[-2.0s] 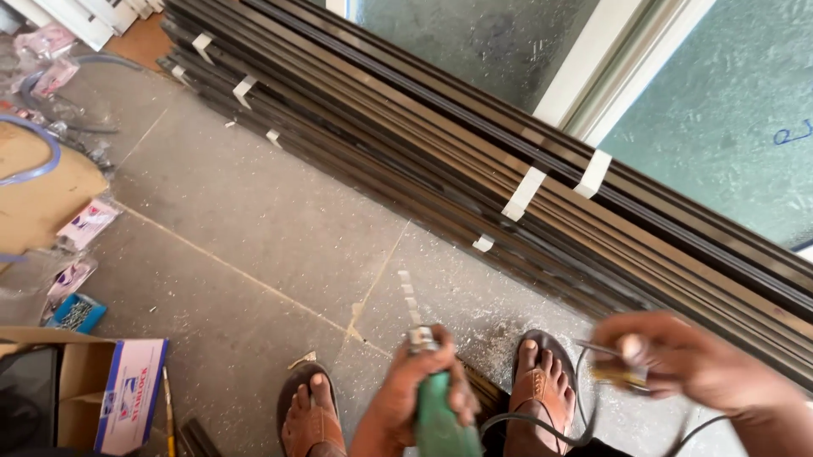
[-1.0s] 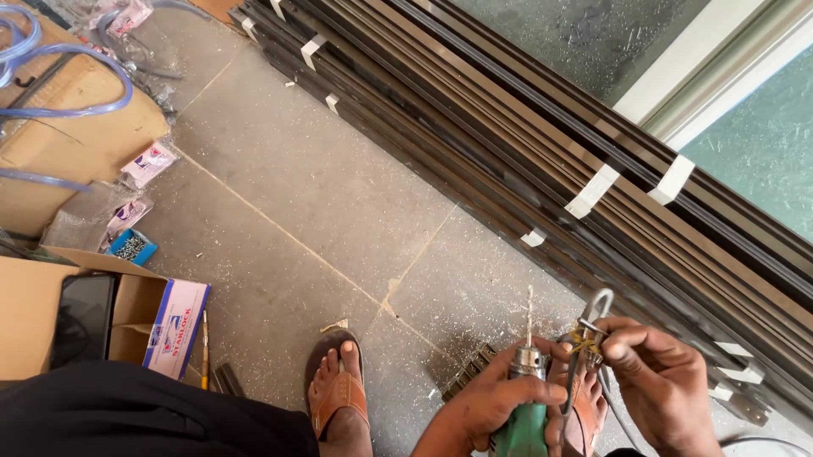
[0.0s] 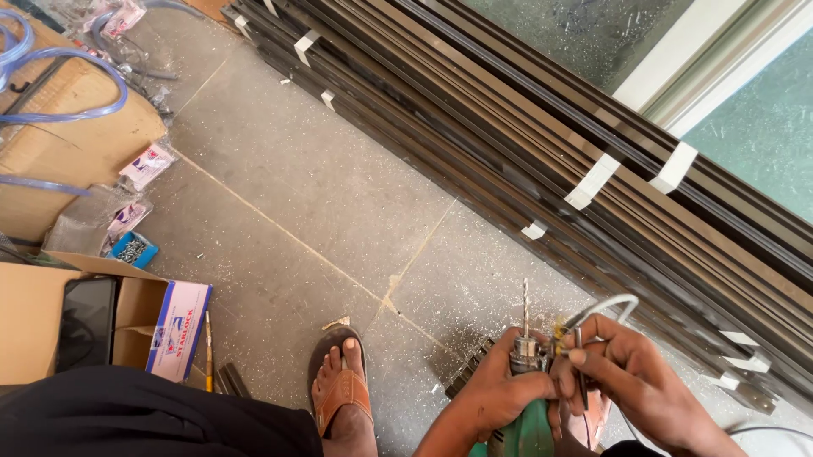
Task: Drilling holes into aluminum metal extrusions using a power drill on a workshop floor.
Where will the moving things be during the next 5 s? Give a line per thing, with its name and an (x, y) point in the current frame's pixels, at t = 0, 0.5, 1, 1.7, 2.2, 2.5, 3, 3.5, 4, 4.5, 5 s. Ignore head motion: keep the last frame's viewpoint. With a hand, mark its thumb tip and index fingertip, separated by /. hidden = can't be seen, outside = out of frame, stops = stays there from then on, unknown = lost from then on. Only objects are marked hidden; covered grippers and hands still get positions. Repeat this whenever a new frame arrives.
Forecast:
green power drill: (526, 421) (526, 420) (521, 411) (499, 394) (514, 399) (525, 400) (520, 386) (505, 379) (518, 383) (504, 368) (530, 393)
metal chuck key: (572, 352) (561, 352) (549, 334) (538, 332) (553, 335) (590, 354) (601, 368) (584, 369) (608, 369) (582, 339) (563, 317)
steel twist drill bit: (526, 306) (525, 307) (518, 299) (504, 286) (514, 287) (524, 297) (541, 336) (534, 364) (512, 366) (549, 331) (506, 278)
left hand: (549, 383)/(538, 343) (554, 379)/(536, 352) (541, 353)/(546, 356) (473, 316)/(522, 403) (513, 328)/(537, 319) (526, 354)/(541, 310) (560, 392)/(543, 324) (563, 412)/(530, 334) (551, 395)/(527, 334) (575, 374)/(524, 302) (504, 315)/(532, 298)
right hand: (579, 353)/(569, 357) (563, 358)/(569, 354) (529, 330)/(539, 336) (542, 336)/(545, 332) (580, 348)/(573, 342) (588, 347)/(580, 341) (585, 355)/(571, 360) (569, 354)/(563, 368) (586, 354)/(580, 372) (541, 303)/(555, 342) (550, 334)/(545, 342)

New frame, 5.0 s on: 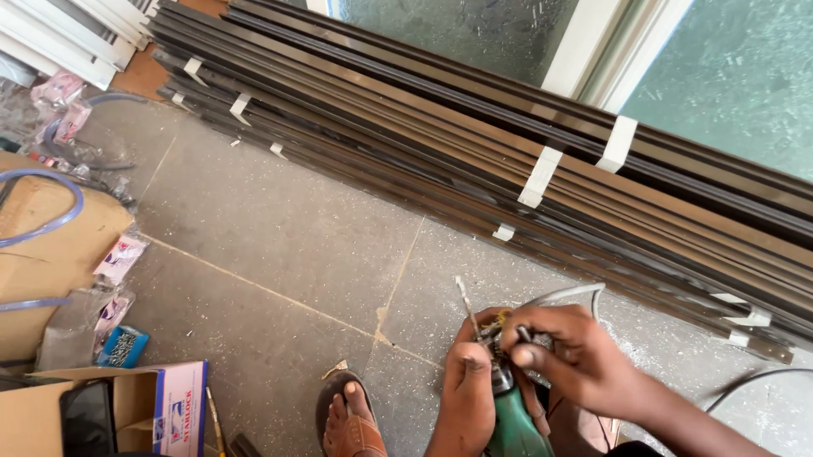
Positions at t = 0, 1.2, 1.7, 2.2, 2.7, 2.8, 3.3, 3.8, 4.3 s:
green power drill: (511, 416) (484, 417) (555, 364) (556, 353) (550, 353) (551, 352) (551, 345) (524, 322) (549, 328)
metal chuck key: (523, 335) (610, 376) (657, 356) hidden hidden hidden hidden hidden hidden
steel twist drill bit: (467, 305) (470, 301) (407, 295) (435, 289) (444, 284) (437, 296) (415, 296) (383, 336) hidden
left hand: (468, 345)/(500, 317) (491, 349)/(494, 315) (455, 265)/(480, 293) (529, 294)/(511, 302) (526, 295)/(509, 301) (528, 295)/(508, 298) (423, 272)/(446, 276) (399, 337)/(401, 334) (418, 304)/(423, 303)
right hand: (518, 353)/(516, 361) (601, 393)/(605, 386) (621, 433)/(614, 352) (594, 394)/(540, 373) (583, 400)/(538, 356) (584, 401)/(537, 358) (582, 398)/(539, 351) (520, 359)/(534, 323) (572, 366)/(551, 330)

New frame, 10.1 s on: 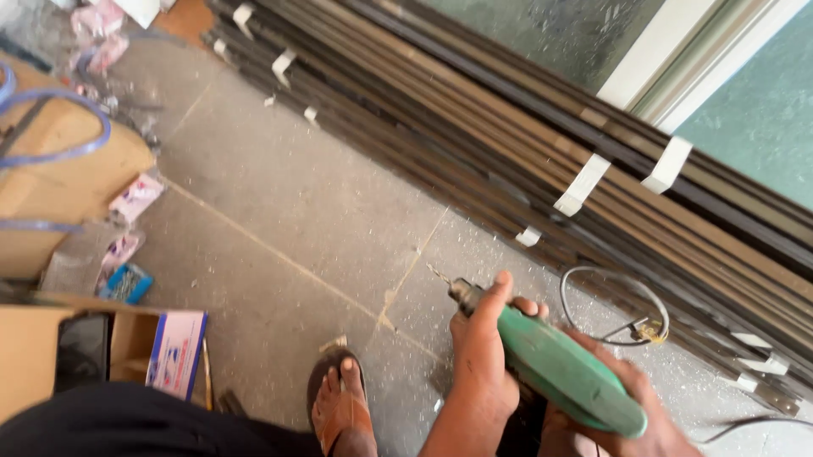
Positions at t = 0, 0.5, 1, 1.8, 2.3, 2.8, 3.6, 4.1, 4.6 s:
green power drill: (559, 368) (590, 425) (599, 420) (592, 416) (582, 411) (552, 403) (529, 412) (534, 413) (537, 409)
metal chuck key: (643, 330) (643, 330) (643, 330) (643, 330) (643, 330) (643, 330) (737, 386) (730, 401) (756, 431)
steel twist drill bit: (440, 275) (476, 332) (499, 369) (498, 367) (490, 366) (488, 284) (516, 292) (521, 297) (538, 304)
left hand: (502, 273)/(506, 299) (552, 374)/(556, 359) (550, 367)/(563, 361) (551, 365)/(561, 375) (544, 368)/(557, 366) (538, 352)/(526, 338) (549, 340)/(540, 346) (554, 344)/(544, 351) (559, 350)/(545, 355)
right hand: (572, 429)/(559, 334) (650, 439)/(609, 404) (652, 438)/(613, 388) (648, 439)/(611, 380) (624, 438)/(589, 381) unknown

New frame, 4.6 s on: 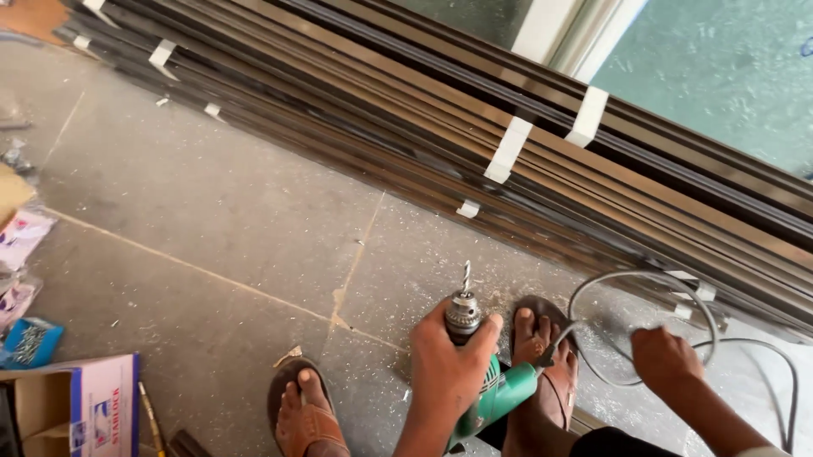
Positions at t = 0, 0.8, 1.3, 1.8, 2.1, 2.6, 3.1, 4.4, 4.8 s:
green power drill: (483, 385) (490, 392) (529, 391) (531, 385) (550, 376) (548, 371) (558, 384) (539, 400) (544, 391)
metal chuck key: (682, 346) (731, 388) (553, 313) (570, 325) (593, 320) (591, 323) (610, 319) (571, 311) (577, 305)
steel twist drill bit: (466, 277) (454, 268) (508, 268) (530, 276) (563, 283) (558, 283) (561, 285) (517, 275) (526, 274)
left hand: (494, 319)/(483, 327) (502, 302)/(472, 317) (541, 328)/(506, 317) (562, 330)/(519, 323) (594, 343)/(534, 323) (592, 349)/(536, 328) (592, 364)/(548, 322) (557, 334)/(528, 311) (560, 331)/(530, 311)
right hand: (642, 352)/(644, 352) (713, 373)/(736, 378) (569, 323)/(562, 316) (606, 334)/(583, 332) (635, 345)/(614, 338) (630, 355)/(600, 344) (629, 331)/(603, 333) (590, 309)/(561, 309) (605, 319)/(575, 316)

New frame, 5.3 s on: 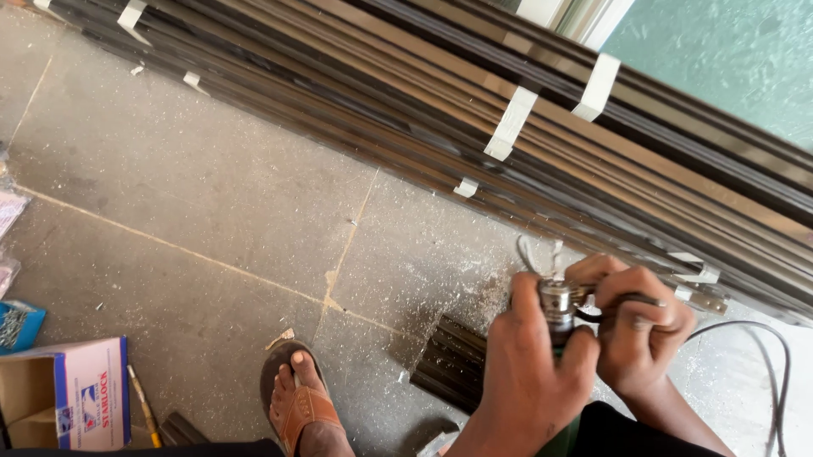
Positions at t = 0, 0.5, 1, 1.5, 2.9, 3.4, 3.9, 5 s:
green power drill: (559, 355) (585, 346) (584, 348) (586, 352) (505, 368) (549, 362) (571, 359) (557, 361)
metal chuck key: (597, 293) (620, 289) (617, 297) (629, 299) hidden hidden hidden hidden
steel twist drill bit: (556, 259) (593, 253) (591, 268) (608, 263) (466, 220) (476, 299) (481, 335) (469, 343)
left hand: (578, 325)/(547, 292) (605, 328)/(574, 295) (602, 330)/(575, 298) (623, 328)/(583, 310) (507, 263)/(484, 255) unknown
right hand: (648, 303)/(598, 302) (698, 300)/(633, 318) (691, 272)/(636, 307) (709, 272)/(659, 321) unknown

